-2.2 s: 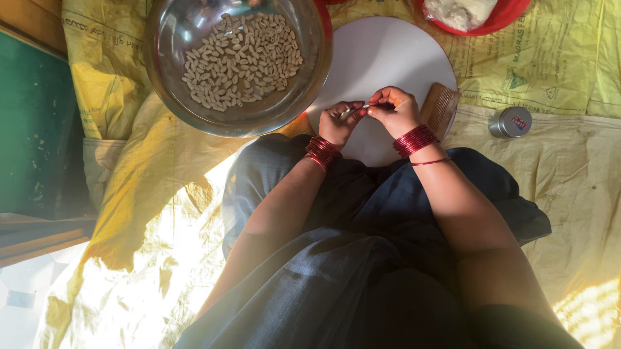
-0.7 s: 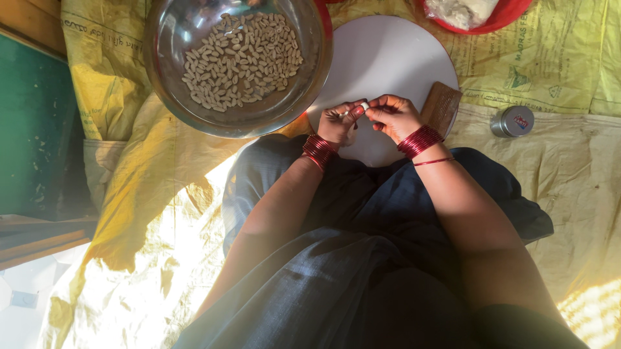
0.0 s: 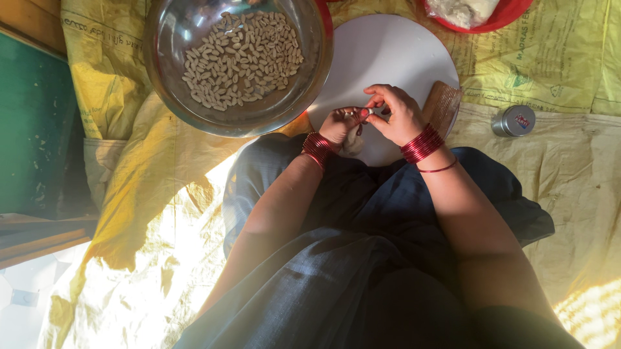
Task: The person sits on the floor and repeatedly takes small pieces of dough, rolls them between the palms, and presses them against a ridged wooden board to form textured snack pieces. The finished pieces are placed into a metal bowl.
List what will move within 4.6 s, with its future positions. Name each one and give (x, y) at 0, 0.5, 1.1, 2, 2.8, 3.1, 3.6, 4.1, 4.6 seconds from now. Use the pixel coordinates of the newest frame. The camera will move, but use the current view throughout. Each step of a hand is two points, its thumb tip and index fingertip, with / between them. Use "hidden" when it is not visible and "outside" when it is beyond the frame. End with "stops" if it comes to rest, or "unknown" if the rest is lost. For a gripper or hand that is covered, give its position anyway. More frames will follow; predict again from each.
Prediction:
left hand: (367, 112)/(368, 117) (364, 115)/(367, 114) (355, 109)/(361, 115) (335, 97)/(356, 94) (343, 98)/(368, 100) (344, 96)/(366, 99) (339, 95)/(364, 97) (346, 97)/(364, 100) (356, 102)/(361, 113)
right hand: (367, 117)/(368, 91) (372, 113)/(380, 96) (395, 114)/(393, 110) (355, 128)/(352, 117) (376, 94)/(374, 92) (371, 107)/(371, 105) (363, 113)/(365, 108) (373, 105)/(374, 100) (368, 109)/(370, 105)

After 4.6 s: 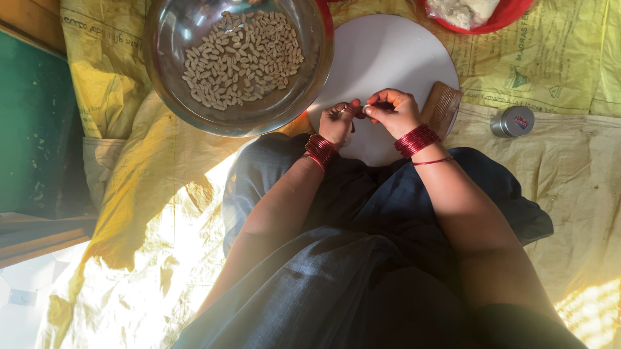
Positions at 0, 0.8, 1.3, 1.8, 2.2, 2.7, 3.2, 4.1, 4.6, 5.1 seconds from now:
left hand: (357, 102)/(362, 113) (363, 111)/(362, 103) (357, 105)/(357, 103) (361, 105)/(363, 116) (361, 110)/(364, 110) (353, 107)/(360, 114) (357, 114)/(363, 115) (339, 94)/(364, 99) (340, 100)/(360, 96) (337, 94)/(356, 88)
right hand: (368, 109)/(370, 104) (371, 104)/(370, 101) (366, 104)/(365, 102) (367, 110)/(370, 99) (365, 113)/(368, 84) (378, 100)/(380, 87) (402, 111)/(399, 109) (374, 105)/(373, 99) (362, 121)/(357, 116) (362, 109)/(359, 105)

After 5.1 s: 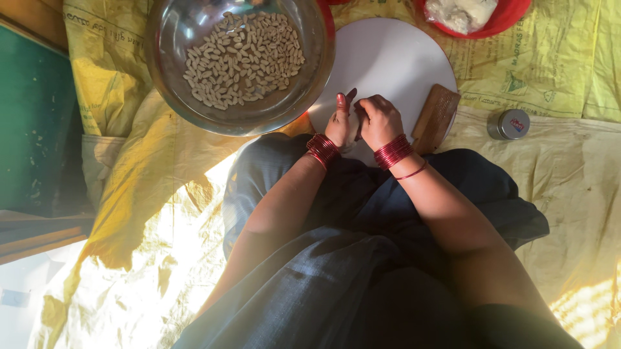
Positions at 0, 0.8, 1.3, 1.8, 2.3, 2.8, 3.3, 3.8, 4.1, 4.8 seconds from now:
lump of pale dough: (352, 132) (348, 139) (349, 139) (350, 138) (351, 145) (348, 144) (346, 142) (347, 143) (347, 142) (349, 136)
small dough piece: hidden (370, 107) (371, 105) (367, 105) (367, 112) (368, 114) hidden hidden hidden (388, 83)
left hand: (338, 96)/(357, 90) (365, 108)/(368, 116) (366, 111)/(368, 105) (362, 111)/(365, 107) (362, 111)/(361, 124) (362, 112)/(364, 119) (354, 103)/(358, 115) (356, 108)/(361, 114) (347, 96)/(355, 118) (330, 95)/(362, 116)
right hand: (363, 110)/(360, 107) (374, 107)/(372, 102) (372, 106)/(373, 99) (374, 109)/(375, 102) (365, 117)/(361, 104) (365, 120)/(367, 108) (410, 80)/(408, 86) (409, 104)/(404, 100) (408, 107)/(401, 104) (361, 118)/(359, 115)

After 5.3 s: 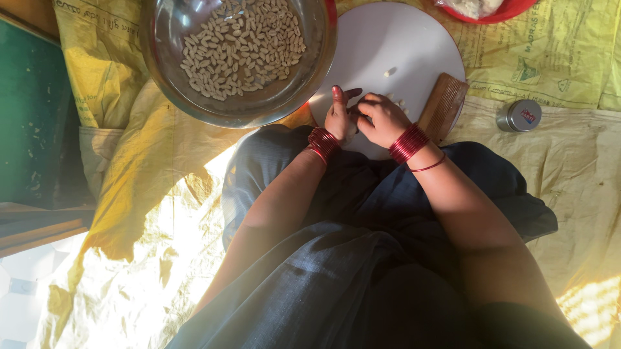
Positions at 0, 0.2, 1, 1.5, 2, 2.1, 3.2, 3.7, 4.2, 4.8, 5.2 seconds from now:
small dough piece: hidden hidden (377, 95) (368, 100) (367, 98) (367, 98) (372, 105) (372, 108) hidden hidden hidden
left hand: (333, 88)/(361, 91) (338, 90)/(358, 88) (355, 93)/(366, 95) (366, 106)/(366, 101) (364, 103)/(367, 96) (364, 103)/(364, 96) (366, 106)/(371, 113) (366, 108)/(367, 117) (362, 106)/(366, 110) (359, 101)/(365, 109) (340, 86)/(359, 119)
right hand: (358, 119)/(358, 115) (358, 126)/(358, 116) (383, 94)/(381, 85) (373, 100)/(372, 96) (370, 100)/(369, 96) (371, 100)/(369, 94) (378, 101)/(373, 83) (371, 114)/(368, 91) (381, 101)/(383, 95) (415, 97)/(407, 96) (398, 91)/(394, 88)

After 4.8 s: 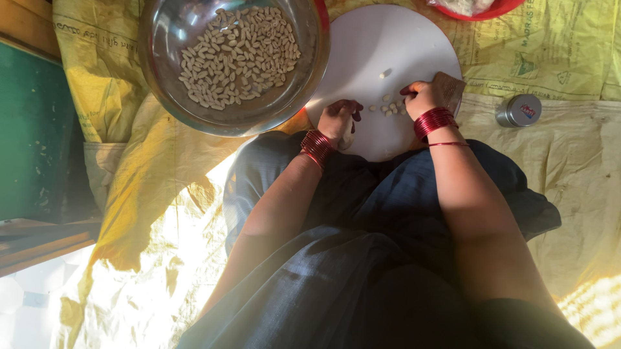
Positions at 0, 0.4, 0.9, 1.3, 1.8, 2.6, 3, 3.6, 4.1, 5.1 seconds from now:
small dough piece: hidden hidden hidden hidden (366, 98) (362, 96) (354, 94) (364, 107) (368, 108) (415, 88)
left hand: (353, 102)/(360, 110) (333, 88)/(355, 120) (326, 90)/(352, 88) (336, 92)/(354, 89) (355, 98)/(359, 98) (359, 105)/(360, 101) (352, 102)/(355, 98) (364, 109)/(367, 113) (365, 110)/(367, 118) (355, 98)/(359, 118)
right hand: (410, 96)/(402, 94) (392, 90)/(387, 88) (352, 125)/(349, 111) (359, 107)/(358, 102) (372, 99)/(369, 96) (365, 96)/(367, 91) (359, 102)/(360, 97) (368, 114)/(360, 85) (364, 119)/(359, 84) (414, 80)/(417, 83)

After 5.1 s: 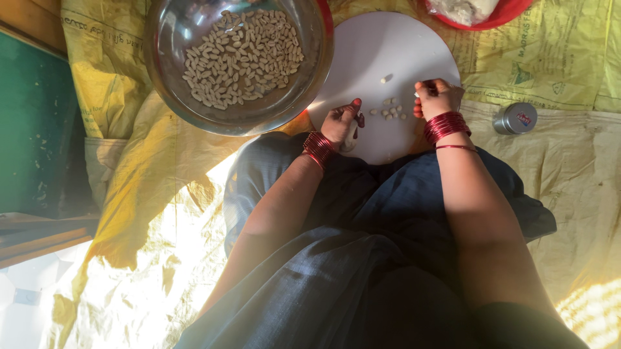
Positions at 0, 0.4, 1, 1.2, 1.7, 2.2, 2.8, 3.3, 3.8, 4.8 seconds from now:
small dough piece: hidden hidden hidden hidden (386, 91) (367, 107) stops
left hand: (359, 102)/(362, 121) (354, 107)/(367, 107) (333, 92)/(359, 95) (330, 92)/(349, 88) (353, 102)/(366, 104) (363, 113)/(361, 101) (365, 113)/(365, 102) (363, 111)/(363, 107) (360, 109)/(362, 99) (350, 99)/(360, 115)
right hand: (416, 86)/(419, 89) (414, 101)/(411, 96) (368, 107)/(366, 102) (357, 126)/(352, 114) (385, 90)/(388, 81) (371, 108)/(368, 103) (372, 106)/(372, 103) (373, 106)/(372, 100) (368, 105)/(367, 101) (363, 110)/(365, 88)

